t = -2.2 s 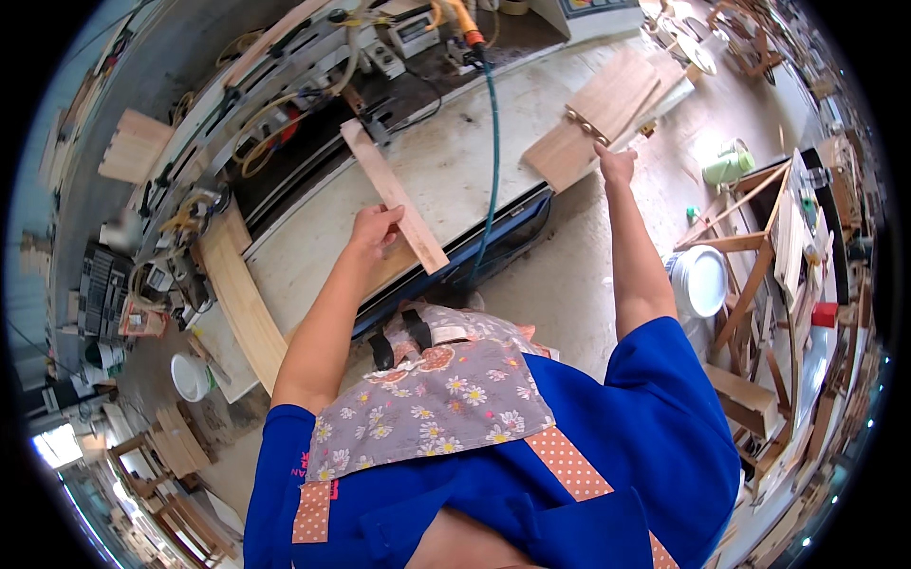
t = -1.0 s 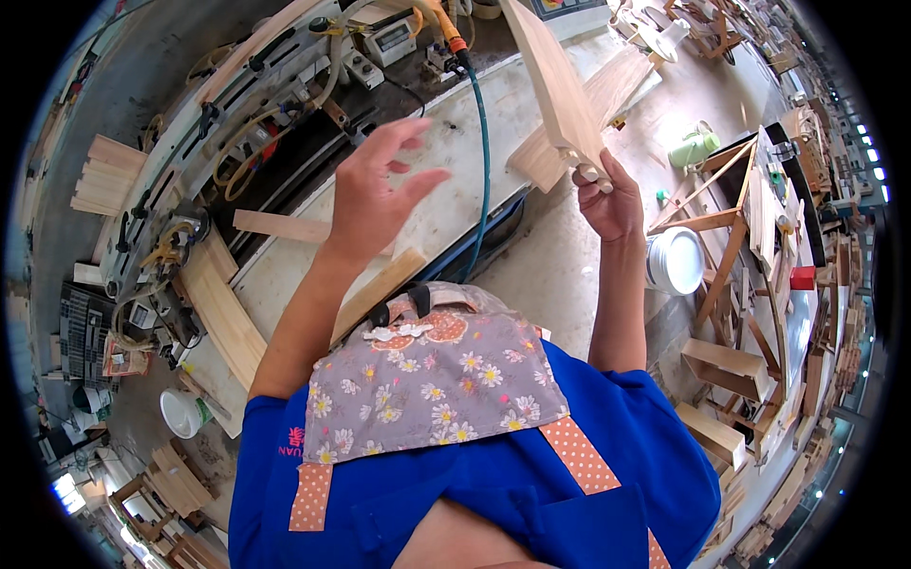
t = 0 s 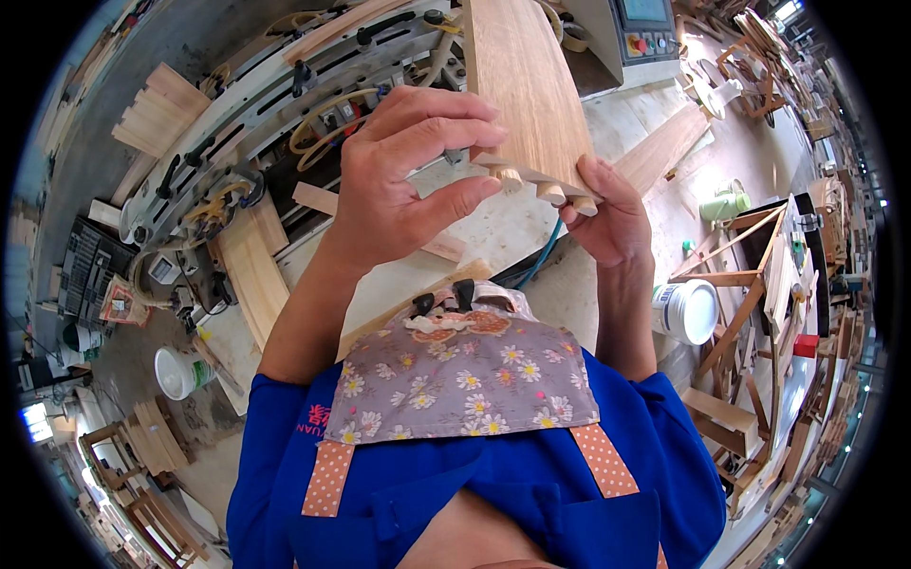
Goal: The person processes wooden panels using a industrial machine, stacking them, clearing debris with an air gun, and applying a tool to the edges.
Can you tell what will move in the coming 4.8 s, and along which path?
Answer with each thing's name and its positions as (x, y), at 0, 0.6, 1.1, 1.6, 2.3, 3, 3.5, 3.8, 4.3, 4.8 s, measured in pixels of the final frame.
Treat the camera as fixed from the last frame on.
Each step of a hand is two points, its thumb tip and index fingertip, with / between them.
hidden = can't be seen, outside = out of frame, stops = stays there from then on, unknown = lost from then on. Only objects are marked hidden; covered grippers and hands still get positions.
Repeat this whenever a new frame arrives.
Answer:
wide wooden panel with dovetail end: (524, 92) (467, 33) (431, 98) (342, 101) outside outside outside outside outside outside
narrow pinkish wood strip: (342, 27) (342, 27) (342, 27) (342, 27) (342, 27) (342, 27) (342, 27) (342, 27) (275, 16) (216, 4)
left hand: (491, 190)/(494, 136) (435, 100)/(422, 55) (411, 110)/(404, 78) (259, 21)/(271, 10) outside outside/(319, 5) outside/(317, 10) (327, 8)/(310, 21) (213, 63)/(212, 55) outside
right hand: (586, 155)/(558, 157) (645, 115)/(584, 131) (486, 178)/(455, 177) (459, 136)/(431, 112) outside outside outside stops

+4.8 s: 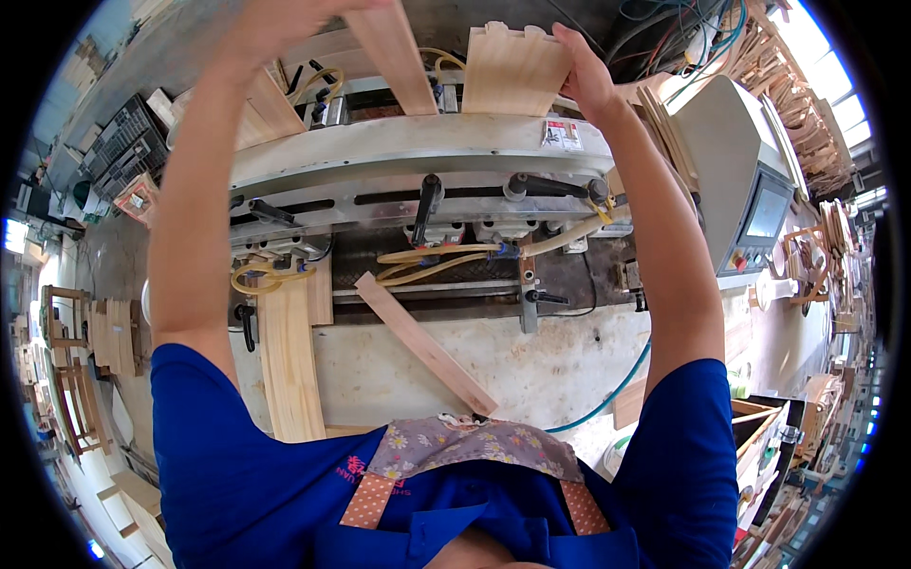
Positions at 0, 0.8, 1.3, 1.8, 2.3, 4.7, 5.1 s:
wide wooden panel with dovetail end: (512, 71) (514, 73) (517, 74) (515, 77) (538, 94) (519, 59) (524, 61)
narrow pinkish wood strip: (391, 50) (449, 66) (451, 67) (457, 71) (463, 77) (427, 27) (435, 34)
left hand: (370, 1)/outside (471, 76)/(463, 67) (482, 53)/(470, 50) (469, 73)/(462, 61) (442, 58)/(432, 39) outside outside
right hand: (557, 28)/(532, 42) (524, 80)/(523, 70) (524, 82)/(521, 70) (542, 84)/(549, 72) (663, 361)/(657, 354) (666, 254)/(658, 253) unknown

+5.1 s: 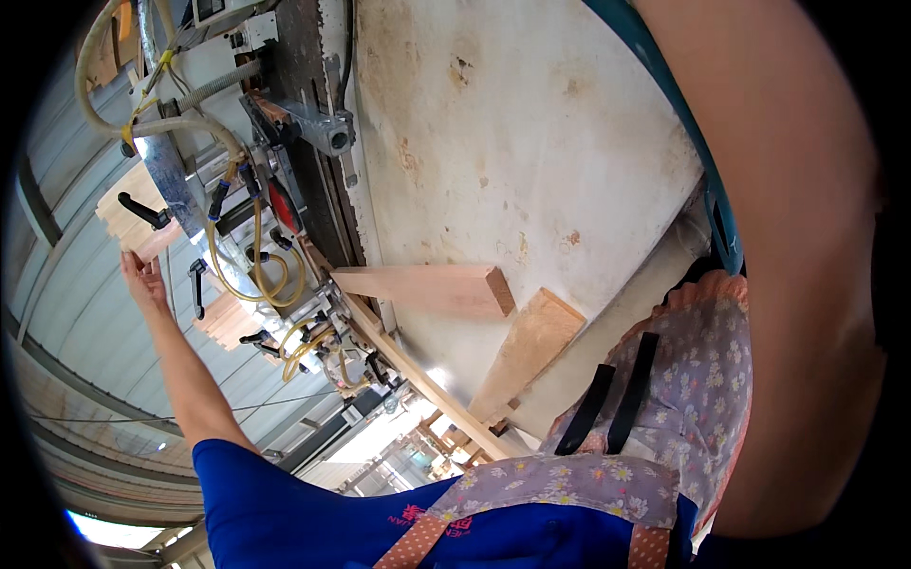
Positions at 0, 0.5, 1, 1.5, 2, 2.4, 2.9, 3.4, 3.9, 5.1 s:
narrow pinkish wood strip: (427, 287) (427, 287) (427, 287) (427, 287) (427, 287) (427, 287) (427, 287) (400, 272) (375, 258) (415, 276)
long wooden plank: (46, 365) (46, 365) (46, 365) (46, 365) hidden hidden hidden (287, 515) (494, 289) (318, 348)
left hand: (127, 255)/(129, 250) (130, 243)/(133, 242) (136, 246)/(140, 239) (160, 231)/(167, 229) (176, 217)/(174, 214) (106, 224)/(104, 206) (42, 371)/(31, 307) (382, 395)/(372, 394) (445, 213)/(371, 208) (425, 124)/(348, 137)

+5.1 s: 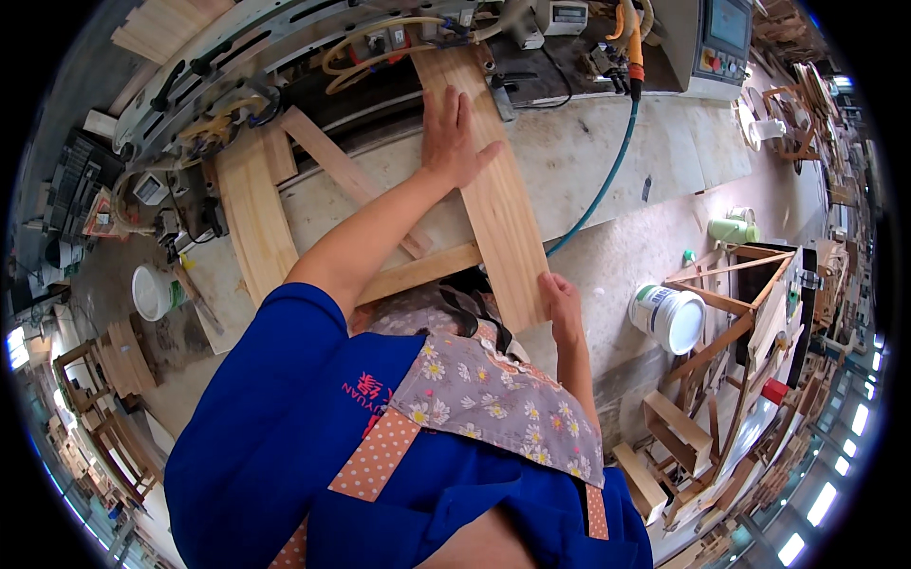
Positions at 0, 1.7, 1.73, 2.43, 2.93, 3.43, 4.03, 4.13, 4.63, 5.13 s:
narrow pinkish wood strip: (353, 181) (425, 122) (425, 121) (422, 97) (421, 108) stops
left hand: (498, 146)/(461, 96) (451, 184)/(425, 121) (451, 189)/(427, 125) (432, 157)/(433, 104) (460, 181)/(457, 187) (472, 175)/(480, 192) (455, 176)/(461, 189) (452, 176)/(459, 188) (434, 194)/(422, 197) (405, 241)/(385, 223)
right hand: (542, 274)/(533, 282) (486, 236)/(509, 180) (486, 236)/(509, 180) (486, 236)/(508, 182) (487, 234)/(510, 180) (496, 226)/(512, 179) (610, 75)/(595, 79) (605, 74)/(590, 77) (631, 92)/(617, 94) (696, 55)/(708, 65)

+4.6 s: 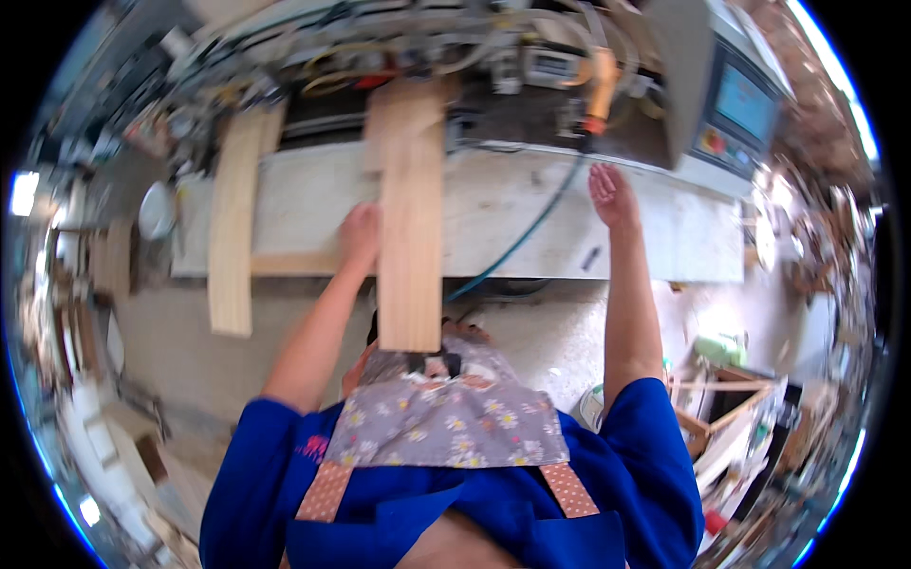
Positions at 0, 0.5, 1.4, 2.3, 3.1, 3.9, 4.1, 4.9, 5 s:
left hand: (379, 210)/(372, 211) (344, 244)/(333, 222) (378, 235)/(359, 208) (390, 229)/(371, 193) (396, 222)/(377, 186) (400, 209)/(383, 187) (401, 211)/(383, 186) stops
right hand: (615, 164)/(603, 164) (707, 141)/(723, 157) (641, 191)/(657, 174) (617, 223)/(624, 207) (607, 230)/(615, 215) (572, 219)/(573, 200) (594, 224)/(597, 206) (624, 217)/(627, 201) (628, 220)/(626, 203)

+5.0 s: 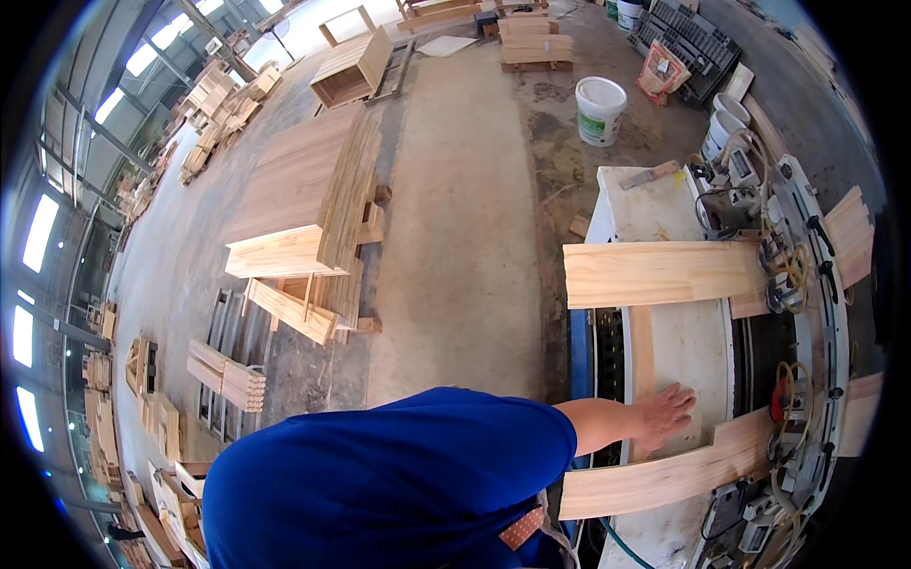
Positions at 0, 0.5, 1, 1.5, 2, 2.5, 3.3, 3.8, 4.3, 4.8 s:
left hand: (661, 443)/(688, 417) (660, 440)/(687, 415) (659, 439)/(686, 415) (659, 437)/(685, 413) (659, 437)/(685, 411) (657, 435)/(683, 410) (653, 432)/(679, 407) (651, 428)/(677, 405) (648, 426)/(674, 401) (647, 422)/(671, 399)

